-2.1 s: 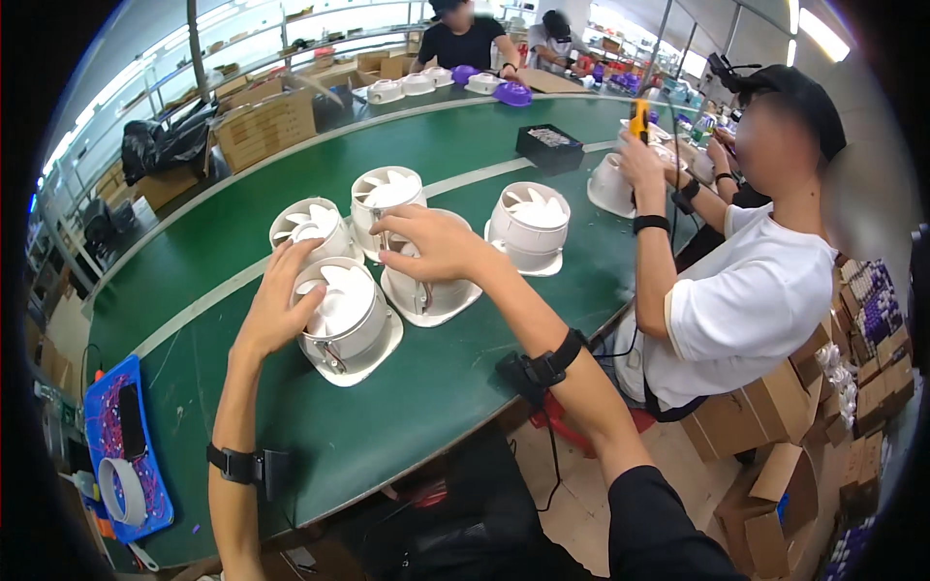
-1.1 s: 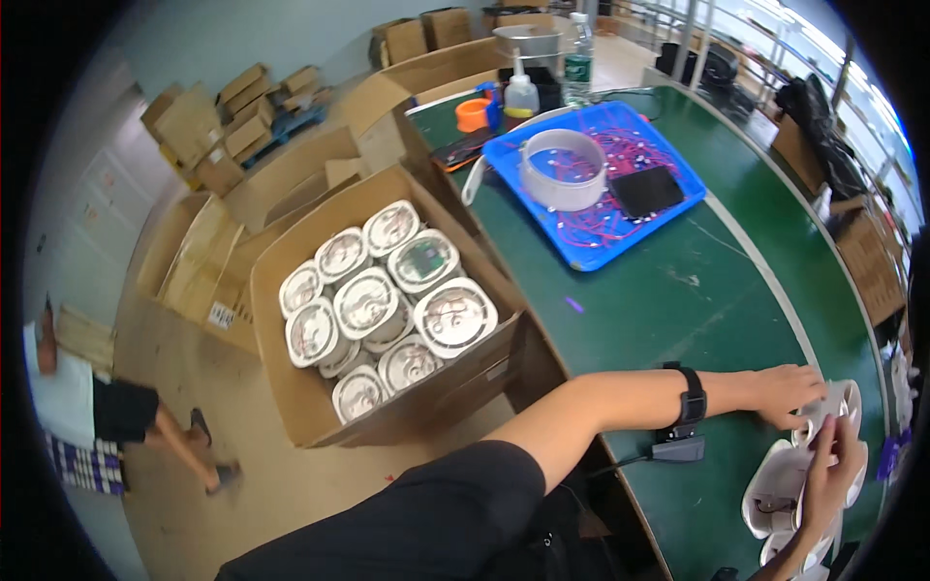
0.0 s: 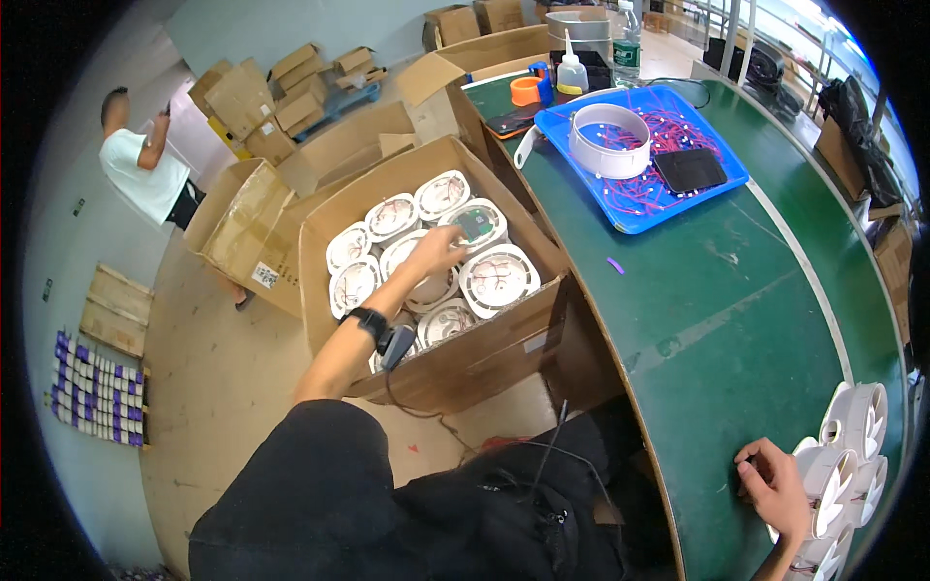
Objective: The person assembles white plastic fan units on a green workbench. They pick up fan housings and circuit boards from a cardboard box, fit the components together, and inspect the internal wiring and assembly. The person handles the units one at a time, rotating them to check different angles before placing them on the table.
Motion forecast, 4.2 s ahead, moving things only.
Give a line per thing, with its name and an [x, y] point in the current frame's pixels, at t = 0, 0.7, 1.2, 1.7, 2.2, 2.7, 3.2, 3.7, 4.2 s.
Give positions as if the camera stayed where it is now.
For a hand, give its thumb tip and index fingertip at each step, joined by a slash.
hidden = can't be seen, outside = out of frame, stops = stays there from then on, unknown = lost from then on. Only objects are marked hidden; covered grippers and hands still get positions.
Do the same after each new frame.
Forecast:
white fan unit with green circuit board: [475, 225] [478, 223] [473, 224] [478, 225] [483, 227] [478, 225] [477, 225] [630, 298] [769, 310]
left hand: [466, 256]/[466, 239] [498, 259]/[489, 229] [506, 261]/[503, 216] [493, 250]/[490, 217] [455, 264]/[484, 214] [474, 253]/[489, 199] [470, 250]/[488, 195] [486, 331]/[570, 202] [689, 351]/[681, 213]
right hand: [743, 468]/[745, 466] [742, 463]/[744, 460] [742, 460]/[743, 462] [740, 458]/[742, 461] [738, 462]/[739, 460] [739, 462]/[741, 463] [739, 458]/[740, 459] [739, 452]/[738, 451] [734, 451]/[733, 445]

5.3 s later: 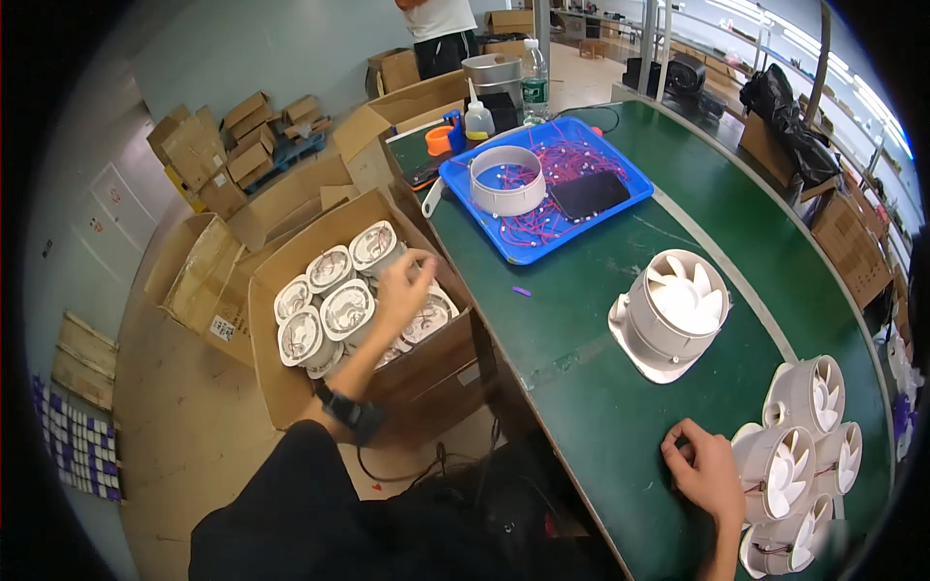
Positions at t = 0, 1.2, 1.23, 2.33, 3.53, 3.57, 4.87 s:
white fan unit with green circuit board: [673, 312] [673, 312] [673, 312] [660, 260] [673, 250] stops
white fan unit with red and black wires: [430, 314] [641, 419] [646, 416] [653, 422] [702, 400] stops
left hand: [437, 272]/[431, 260] [582, 401]/[619, 398] [587, 402]/[626, 405] [686, 266]/[691, 219] [677, 355]/[711, 331] [676, 355]/[709, 332] [744, 355]/[734, 338]
right hand: [668, 449]/[674, 450] [689, 466]/[701, 377] [688, 470]/[716, 373] [637, 475]/[685, 430] [671, 452]/[726, 431] [670, 452]/[725, 432] [677, 446]/[719, 441]

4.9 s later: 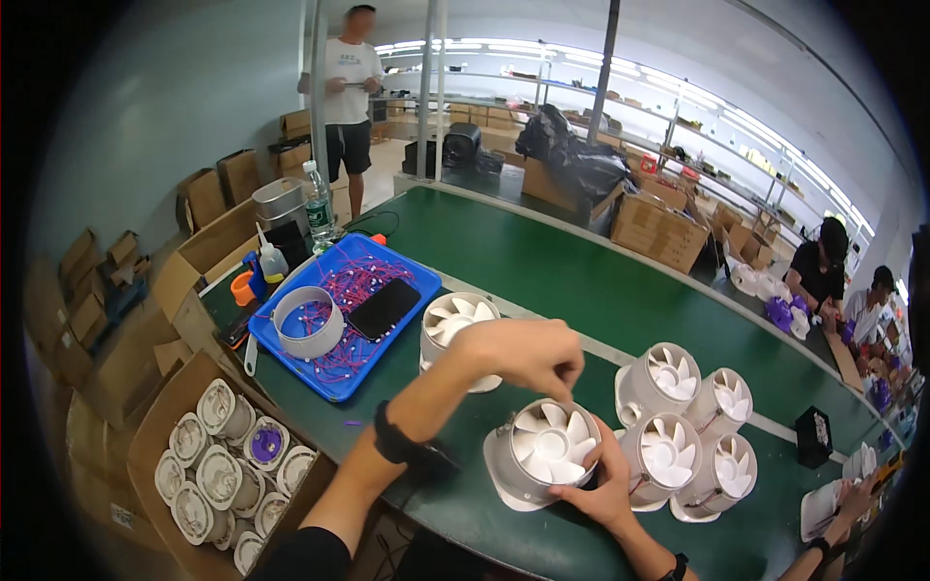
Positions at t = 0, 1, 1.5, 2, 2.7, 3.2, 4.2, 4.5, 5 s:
white fan unit with red and black wires: [543, 452] [658, 378] [669, 340] [671, 356] [655, 354] [653, 331] [659, 302] [656, 307] [652, 308]
left hand: [563, 401]/[549, 390] [669, 370]/[652, 277] [659, 279]/[647, 267] [665, 355]/[656, 286] [562, 422]/[627, 277] [573, 391]/[635, 251] [634, 350]/[636, 216] stops
right hand: [549, 488]/[587, 465] [714, 339]/[715, 317] [694, 389]/[733, 311] [677, 417]/[707, 321] [665, 413]/[697, 310] [663, 432]/[711, 278] [654, 374]/[735, 272] [620, 384]/[724, 275] [620, 381]/[716, 271]

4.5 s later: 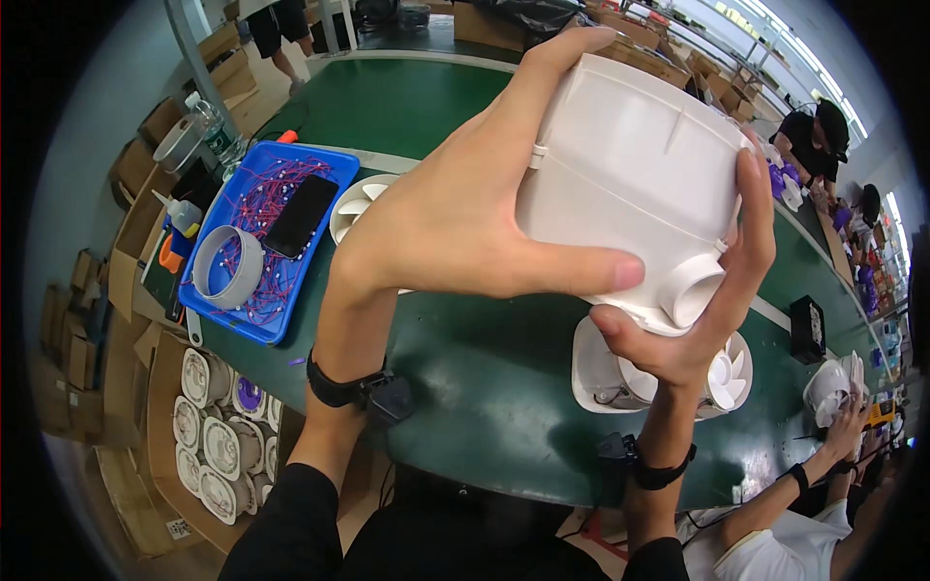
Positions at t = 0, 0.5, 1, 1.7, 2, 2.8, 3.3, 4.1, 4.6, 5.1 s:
white fan unit with red and black wires: [635, 193] [627, 192] [629, 194] [686, 172] [662, 181] [645, 249] [656, 267] [636, 197] [644, 196] [646, 193]
left hand: [605, 260]/[593, 42] [601, 260]/[591, 47] [587, 266]/[593, 49] [624, 287]/[566, 29] [627, 254]/[535, 23] [593, 329]/[675, 121] [620, 273]/[625, 134] [653, 197]/[599, 120] [644, 154]/[591, 106] [654, 188]/[598, 87]
right hand: [580, 307]/[750, 155] [580, 301]/[734, 144] [589, 302]/[743, 146] [810, 243]/[748, 173] [782, 223]/[726, 161] [678, 253]/[692, 187] [745, 287]/[716, 180] [672, 234]/[710, 166] [676, 229]/[717, 152] [691, 226]/[724, 148]

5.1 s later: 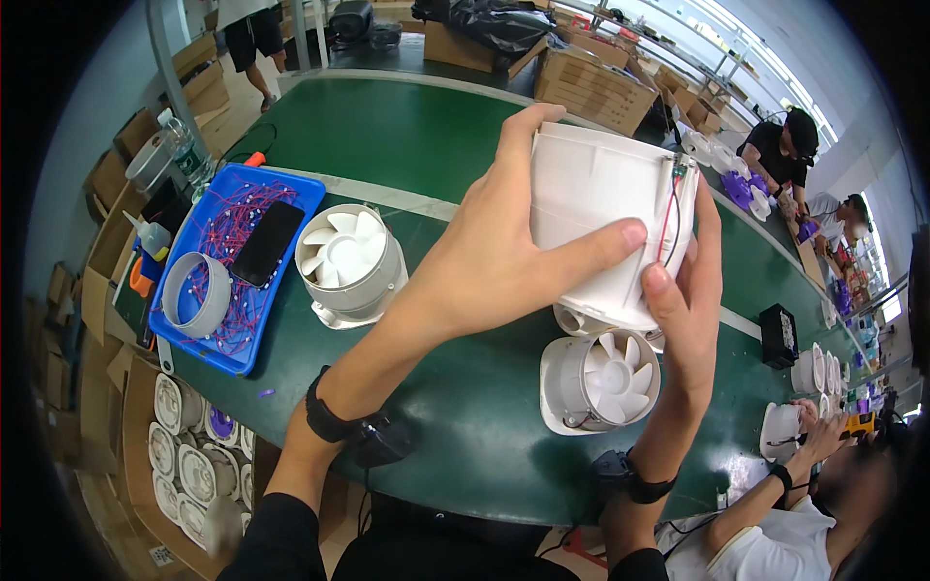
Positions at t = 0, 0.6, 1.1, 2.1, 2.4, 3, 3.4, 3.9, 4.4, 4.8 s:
white fan unit with red and black wires: [610, 225] [645, 221] [628, 224] [622, 234] [620, 243] [624, 242] [621, 245] [628, 246] [600, 251] [590, 231]
left hand: [618, 223]/[564, 117] [557, 172]/[566, 123] [549, 184]/[548, 141] [621, 234]/[571, 182] [625, 280]/[568, 171] [612, 291]/[574, 168] [598, 300]/[574, 169] [576, 324]/[621, 146] [569, 294]/[615, 181] [578, 279]/[602, 145]
right hand: [656, 258]/[692, 173] [727, 269]/[708, 186] [711, 273]/[694, 183] [680, 229]/[668, 207] [645, 239]/[672, 201] [676, 232]/[682, 202] [646, 243]/[686, 196] [712, 232]/[661, 209] [600, 262]/[640, 197] [664, 228]/[632, 199]

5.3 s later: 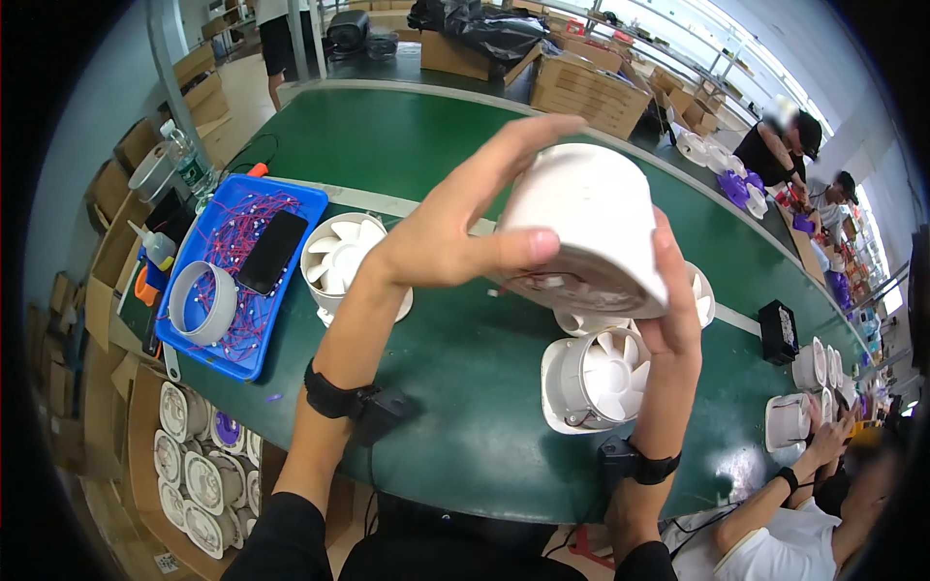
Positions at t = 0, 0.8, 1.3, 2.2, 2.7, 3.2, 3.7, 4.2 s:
white fan unit with green circuit board: [347, 264] [347, 264] [381, 295] [520, 336] [443, 380] [475, 389] [550, 268] [560, 267]
white fan unit with red and black wires: [581, 232] [637, 368] [687, 415] stops
left hand: [560, 251]/[565, 131] [348, 324]/[340, 218] [387, 339]/[361, 319] [459, 393]/[445, 403] [359, 404]/[382, 308] [438, 463]/[398, 325] [405, 391]/[487, 166] [438, 381]/[516, 167]
right hand: [658, 227]/[627, 206] [668, 441]/[708, 337] [693, 432]/[723, 423] [550, 341]/[577, 276] [468, 441]/[460, 401] [481, 483]/[587, 341] [557, 378]/[677, 209] [557, 360]/[676, 220]

